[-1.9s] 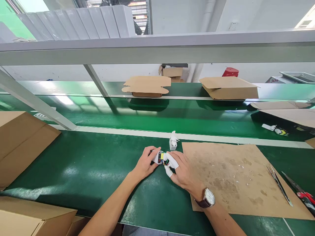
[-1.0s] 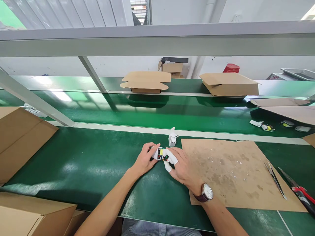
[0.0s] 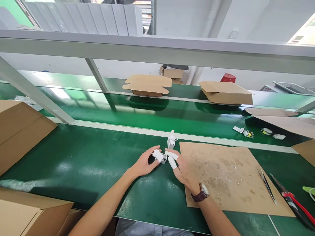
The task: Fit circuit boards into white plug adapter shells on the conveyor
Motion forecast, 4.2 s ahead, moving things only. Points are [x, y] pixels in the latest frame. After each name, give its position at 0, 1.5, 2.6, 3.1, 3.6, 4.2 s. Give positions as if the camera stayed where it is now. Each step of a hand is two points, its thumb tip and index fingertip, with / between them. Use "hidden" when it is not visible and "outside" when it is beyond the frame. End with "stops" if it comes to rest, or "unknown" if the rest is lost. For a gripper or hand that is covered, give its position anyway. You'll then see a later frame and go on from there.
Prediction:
white adapter shell: [162, 159] [160, 158] [162, 159] [156, 149] [163, 142] [163, 143]
circuit board with white plug cap: [160, 157] [159, 157] [161, 159] [155, 148] [164, 139] [164, 139]
circuit board with white plug cap: [247, 134] [247, 134] [247, 134] [247, 134] [247, 134] [200, 128]
left hand: [158, 160]/[160, 148] [152, 151]/[156, 150] [165, 166]/[158, 147] [157, 152]/[153, 139] [169, 148]/[165, 132] [167, 147]/[163, 129]
right hand: [170, 159]/[164, 151] [162, 162]/[160, 153] [164, 156]/[158, 156] [172, 153]/[169, 146] [170, 152]/[172, 139] [195, 130]/[195, 124]

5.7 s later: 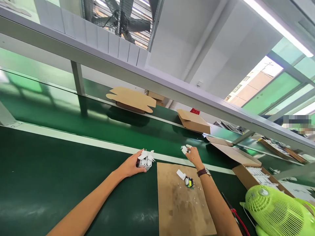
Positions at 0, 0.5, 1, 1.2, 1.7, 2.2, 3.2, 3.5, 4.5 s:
circuit board with white plug cap: [188, 182] [188, 182] [188, 182] [188, 182] [188, 182] [172, 186] [174, 188] stops
circuit board with white plug cap: [186, 150] [192, 175] [192, 175] [192, 175] [192, 175] [175, 179] stops
row of white adapter shells: hidden hidden hidden hidden hidden hidden outside outside [157, 182]
left hand: [145, 170]/[144, 150] [145, 169]/[143, 152] [165, 224]/[172, 209] [164, 233]/[173, 220] [163, 233]/[170, 215] [162, 228]/[171, 209] [154, 223]/[166, 211] [154, 220]/[167, 211] [160, 221]/[160, 203]
right hand: [184, 151]/[184, 149] [207, 188]/[204, 178] outside outside [189, 184]/[190, 171] [174, 188]/[174, 176] outside outside [156, 182]/[162, 170]

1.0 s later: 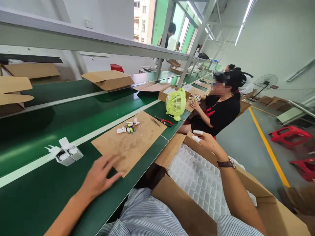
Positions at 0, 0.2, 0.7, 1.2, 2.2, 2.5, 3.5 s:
circuit board with white plug cap: [129, 130] [129, 130] [129, 130] [115, 145] [118, 145] stops
circuit board with white plug cap: [130, 125] [130, 125] [130, 124] [116, 139] stops
row of white adapter shells: hidden hidden hidden hidden [189, 149] [184, 147] [68, 162]
left hand: [117, 170]/[116, 159] [124, 173]/[126, 162] [124, 174]/[123, 162] [123, 173]/[122, 158] [115, 178]/[118, 163] [114, 176]/[118, 163] [115, 173]/[107, 166]
right hand: [192, 137]/[189, 131] [182, 136]/[180, 130] [128, 132]/[125, 124] [117, 145]/[111, 139] [188, 151]/[189, 151] [182, 146]/[185, 145] [51, 167]/[58, 151]

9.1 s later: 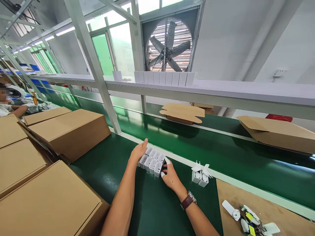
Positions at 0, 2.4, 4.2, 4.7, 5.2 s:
row of white adapter shells: [155, 155] [149, 152] stops
row of white adapter shells: [151, 165] [144, 161] stops
left hand: [147, 139]/[148, 147] outside unknown

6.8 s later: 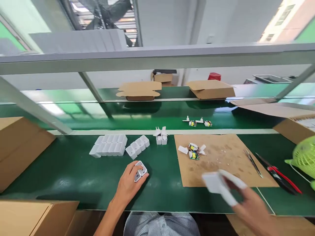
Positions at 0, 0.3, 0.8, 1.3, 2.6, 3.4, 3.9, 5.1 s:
pair of white adapter shells: [140, 170] [137, 171] [139, 158] [125, 149] [120, 149] stops
white adapter shell: hidden [152, 159] [146, 156] [137, 152] [123, 150] stops
white adapter shell: hidden [158, 155] [151, 161] [151, 160] [137, 150] [131, 150] stops
circuit board with white plug cap: [192, 123] [192, 123] [192, 123] [192, 123] [192, 123] [192, 123] [192, 123] [153, 124]
left hand: [145, 171]/[143, 167] [139, 176]/[128, 161] [138, 162]/[132, 150] [125, 153]/[128, 146] [103, 148]/[88, 148] [131, 155]/[128, 143] [143, 162]/[146, 154] [140, 162]/[144, 163]

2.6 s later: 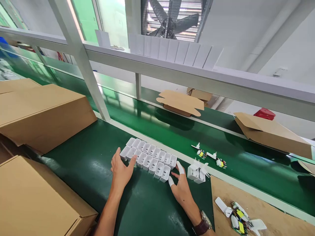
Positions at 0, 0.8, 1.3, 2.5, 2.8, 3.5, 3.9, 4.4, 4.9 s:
white adapter shell: [165, 174] [160, 171] [160, 171] [160, 171] [160, 171] [160, 168] [171, 189] stops
circuit board with white plug cap: [220, 163] [220, 163] hidden hidden [238, 198] stops
circuit board with white plug cap: [201, 154] [201, 154] [201, 154] [176, 145] [210, 221] [213, 235] [207, 220] [200, 216] [208, 232]
left hand: [133, 155]/[120, 147] [156, 176]/[160, 162] [174, 200]/[180, 192] [169, 197]/[172, 200] [169, 193]/[174, 193] [158, 174]/[160, 174] [174, 200]/[175, 190] [170, 160]/[168, 151] [128, 149]/[128, 148]
right hand: [169, 176]/[174, 159] [204, 165]/[207, 152] unknown

